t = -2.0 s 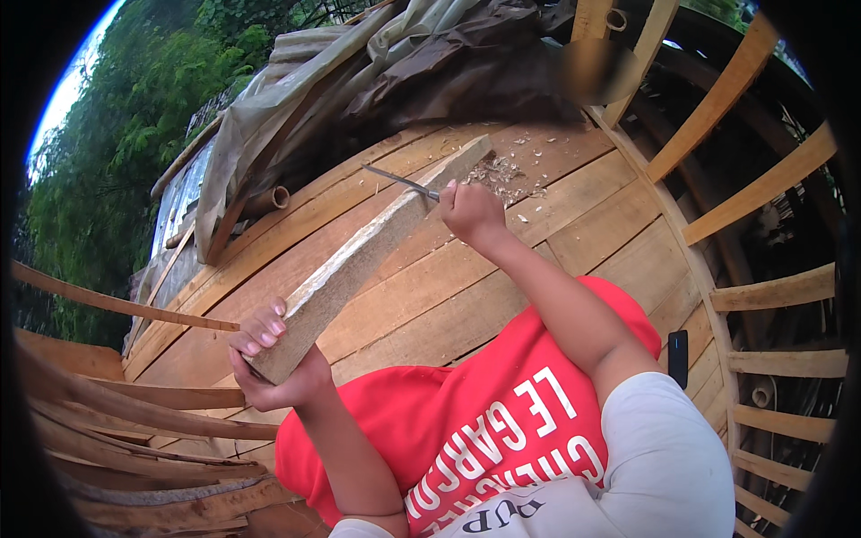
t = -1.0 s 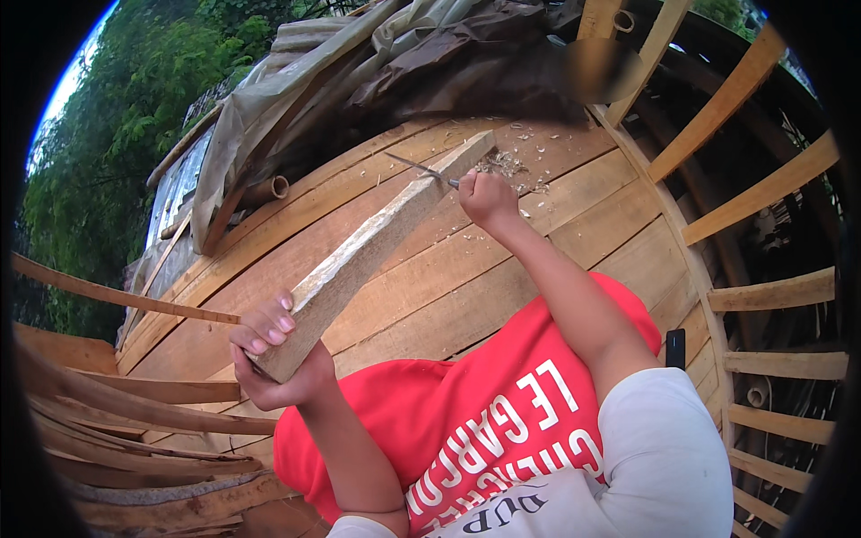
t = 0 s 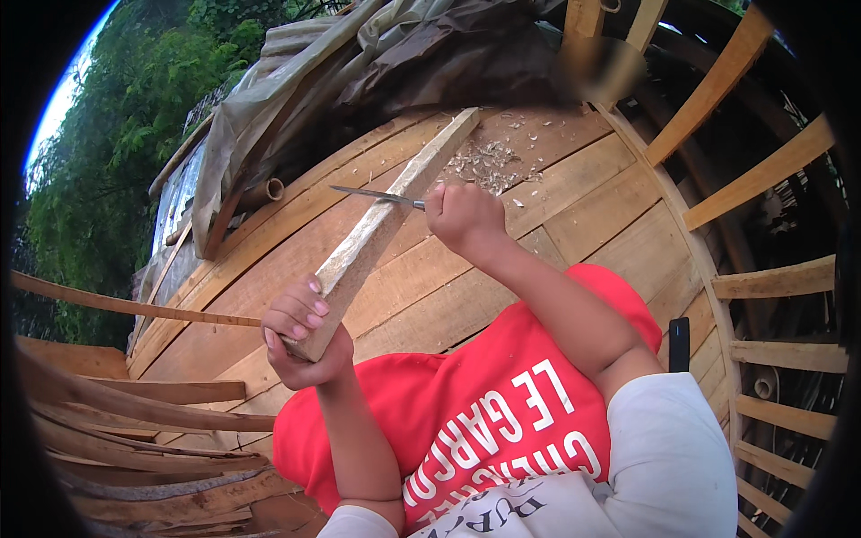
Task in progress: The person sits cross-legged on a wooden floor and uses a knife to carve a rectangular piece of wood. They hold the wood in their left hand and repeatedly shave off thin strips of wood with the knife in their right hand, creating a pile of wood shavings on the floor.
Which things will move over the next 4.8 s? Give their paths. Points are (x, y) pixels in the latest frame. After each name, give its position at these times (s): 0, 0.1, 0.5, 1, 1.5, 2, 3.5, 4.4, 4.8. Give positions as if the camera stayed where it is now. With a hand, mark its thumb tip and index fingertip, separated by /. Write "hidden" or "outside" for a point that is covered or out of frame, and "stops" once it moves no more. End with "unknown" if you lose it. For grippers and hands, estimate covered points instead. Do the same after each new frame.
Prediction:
long rectangular piece of wood: (383, 222) (374, 230) (396, 220) (375, 238) (385, 239) (377, 238) (369, 232) (367, 226) (370, 223)
knife: (401, 200) (372, 226) (415, 190) (356, 243) (403, 189) (419, 173) (348, 253) (375, 204) (375, 196)
left hand: (269, 342)/(296, 345) (265, 348)/(295, 352) (255, 357)/(299, 360) (231, 394)/(283, 393) (252, 393)/(299, 391) (241, 388)/(286, 381) (254, 369)/(282, 359) (261, 350)/(287, 343) (254, 352)/(286, 344)
right hand: (428, 196)/(444, 220) (425, 200)/(442, 223) (436, 187)/(446, 211) (415, 208)/(427, 234) (431, 191)/(441, 218) (432, 186)/(441, 212) (388, 227)/(408, 248) (408, 196)/(421, 224) (412, 188)/(420, 216)

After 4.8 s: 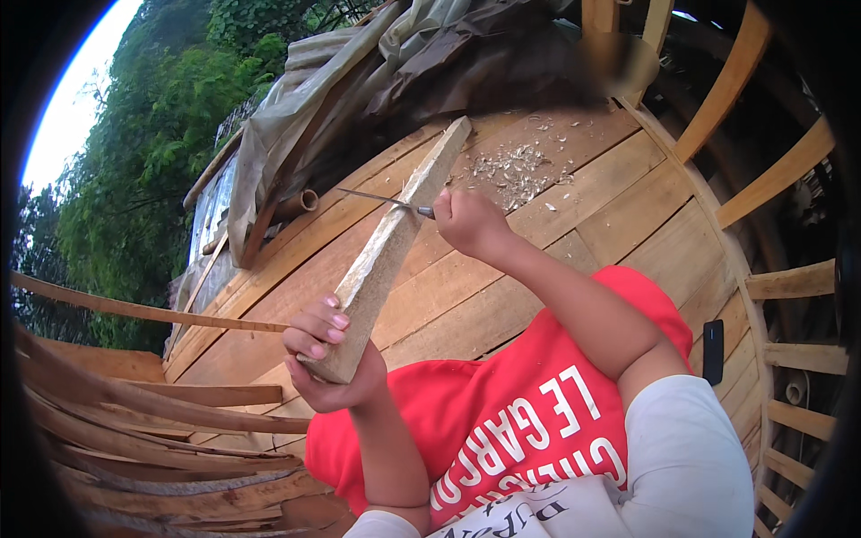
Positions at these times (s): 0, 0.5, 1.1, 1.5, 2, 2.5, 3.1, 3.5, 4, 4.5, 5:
long rectangular piece of wood: (397, 235) (413, 241) (430, 191) (455, 220) (446, 229) (445, 232) (449, 233) (452, 232) (442, 237) (455, 241) (459, 249)
knife: (405, 206) (410, 211) (426, 184) (453, 202) (457, 205) (457, 178) (451, 195) (480, 157) (452, 225) (461, 214) (483, 197)
left hand: (287, 360)/(317, 353) (339, 309)/(398, 283) (363, 318)/(407, 275) (410, 279)/(440, 282) (412, 278)/(436, 289) (411, 279)/(436, 288) (419, 281)/(443, 290) (423, 281)/(445, 289) (407, 278)/(439, 281) (424, 288)/(452, 297) (430, 296)/(459, 303)
right hand: (441, 196)/(451, 224) (445, 199)/(451, 222) (450, 183)/(462, 210) (469, 204)/(488, 227) (480, 202)/(496, 214) (461, 196)/(478, 193) (474, 198)/(476, 194) (470, 191)/(480, 201) (466, 196)/(494, 222) (483, 202)/(500, 218) (495, 201)/(512, 217)

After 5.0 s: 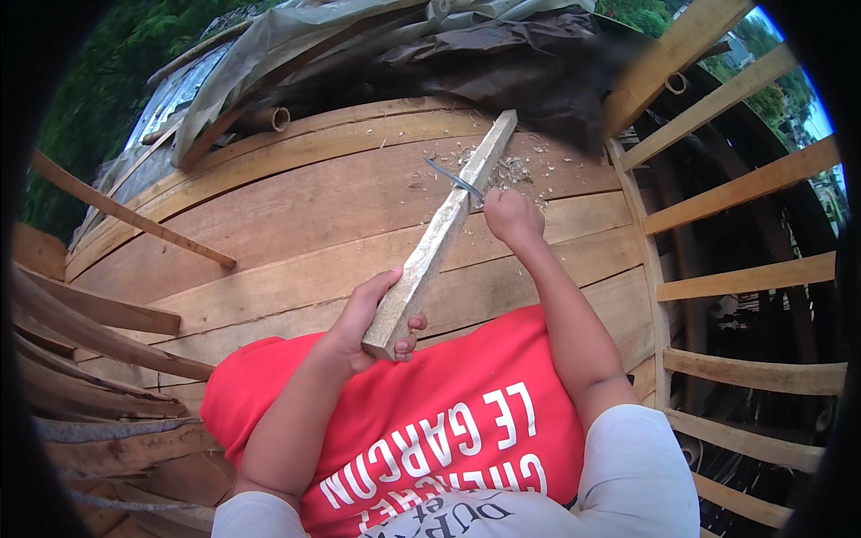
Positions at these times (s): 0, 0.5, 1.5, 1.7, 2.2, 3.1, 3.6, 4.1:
long rectangular piece of wood: (443, 229) (426, 223) (432, 224) (433, 224) (430, 224) (432, 223) (423, 220) (384, 207)
knife: (470, 188) (476, 148) (444, 187) (445, 186) (456, 194) (535, 149) (570, 208) (554, 234)
left hand: (396, 267)/(421, 284) (380, 260)/(409, 276) (382, 259)/(409, 273) (383, 259)/(410, 274) (381, 257)/(408, 272) (380, 257)/(406, 274) (366, 252)/(397, 266) (319, 253)/(364, 259)
right hand: (483, 197)/(487, 218) (492, 168)/(499, 191) (457, 197)/(473, 222) (449, 196)/(477, 226) (455, 182)/(484, 212) (526, 151)/(526, 177) (551, 219)/(556, 218) (486, 222)/(525, 220)

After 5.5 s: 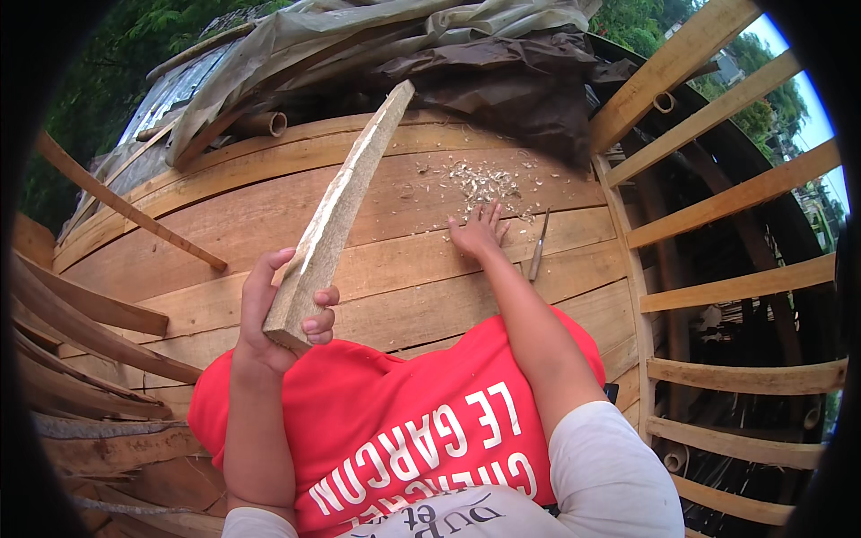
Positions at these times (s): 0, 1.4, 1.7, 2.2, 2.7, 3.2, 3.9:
pile of wood shavings: (484, 186) (477, 183) (479, 182) (464, 183) (458, 184) (461, 189) (460, 197)
right hand: (455, 217)/(483, 211) (440, 219)/(472, 211) (433, 229)/(462, 220) (440, 245)/(468, 240) (420, 267)/(462, 248) (392, 325)/(385, 280) (407, 264)/(419, 226)

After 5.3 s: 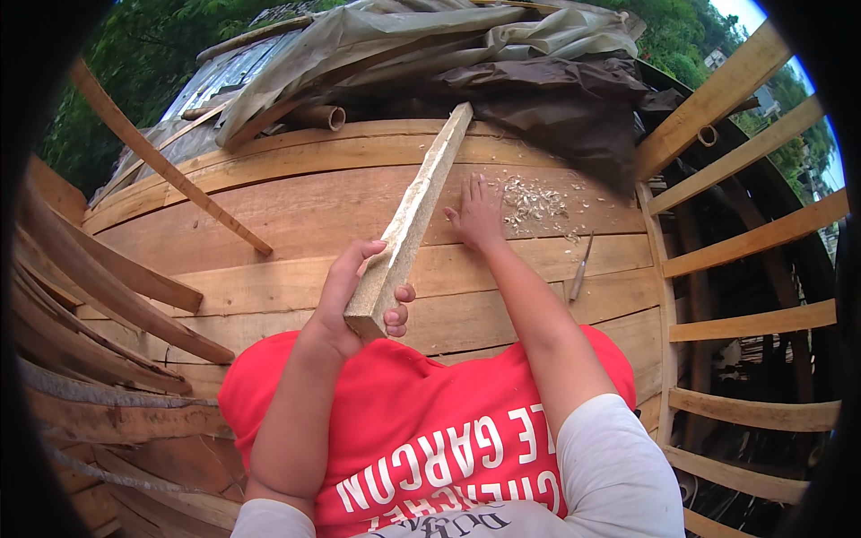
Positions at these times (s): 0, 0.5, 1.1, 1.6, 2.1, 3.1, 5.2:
long rectangular piece of wood: (413, 213) (410, 214) (411, 214) (412, 215) (418, 217) (415, 215) (436, 185)
knife: (583, 268) (583, 268) (583, 268) (583, 268) (583, 268) (583, 268) (611, 241)
pile of wood shavings: (533, 202) (533, 202) (533, 204) (535, 208) (539, 205) (540, 211) (560, 212)
left hand: (380, 242)/(406, 256) (378, 239)/(409, 255) (383, 238)/(407, 252) (383, 234)/(406, 251) (389, 236)/(409, 253) (387, 232)/(408, 248) (403, 258)/(407, 260)
right hand: (445, 209)/(466, 178) (447, 200)/(471, 171) (460, 238)/(479, 204) (490, 283)/(484, 244) (520, 267)/(529, 230) (493, 307)/(482, 265) (597, 250)/(591, 248)

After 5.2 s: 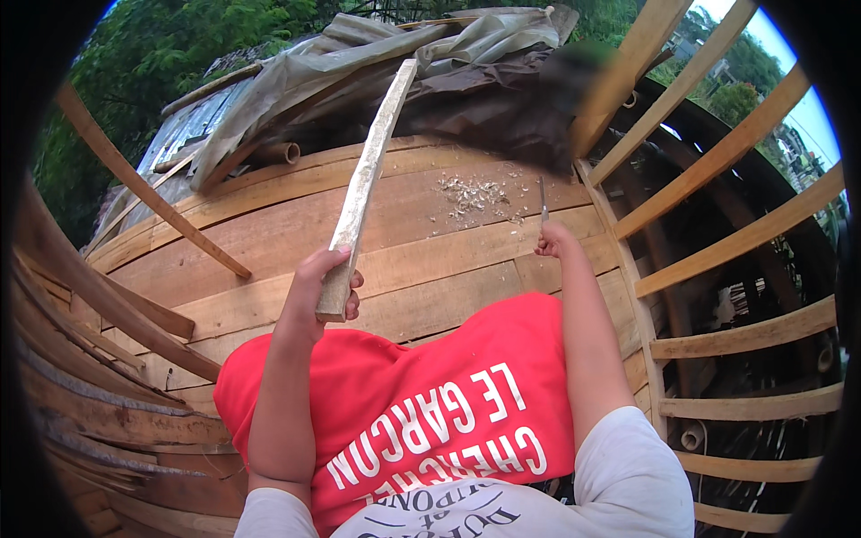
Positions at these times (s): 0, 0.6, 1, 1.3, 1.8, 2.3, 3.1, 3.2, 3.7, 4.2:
long rectangular piece of wood: (361, 188) (415, 214) (410, 223) (411, 222) (410, 226) (413, 218) (417, 226) (409, 227) (412, 219) (416, 220)
knife: (543, 213) (460, 173) (420, 215) (404, 221) (401, 239) (408, 229) (422, 204) (396, 230) (418, 208) (425, 206)
left hand: (343, 248)/(351, 253) (378, 265)/(383, 272) (373, 248)/(389, 268) (371, 259)/(393, 275) (369, 261)/(392, 281) (377, 257)/(395, 272) (382, 268)/(403, 284) (375, 268)/(396, 283) (379, 261)/(401, 272) (381, 260)/(404, 273)
right hand: (539, 226)/(534, 227) (470, 192)/(462, 198) (431, 239)/(436, 243) (418, 235)/(434, 265) (421, 241)/(431, 259) (427, 227)/(435, 242) (442, 217)/(448, 234) (422, 238)/(431, 256) (434, 220)/(441, 238) (437, 212)/(444, 232)

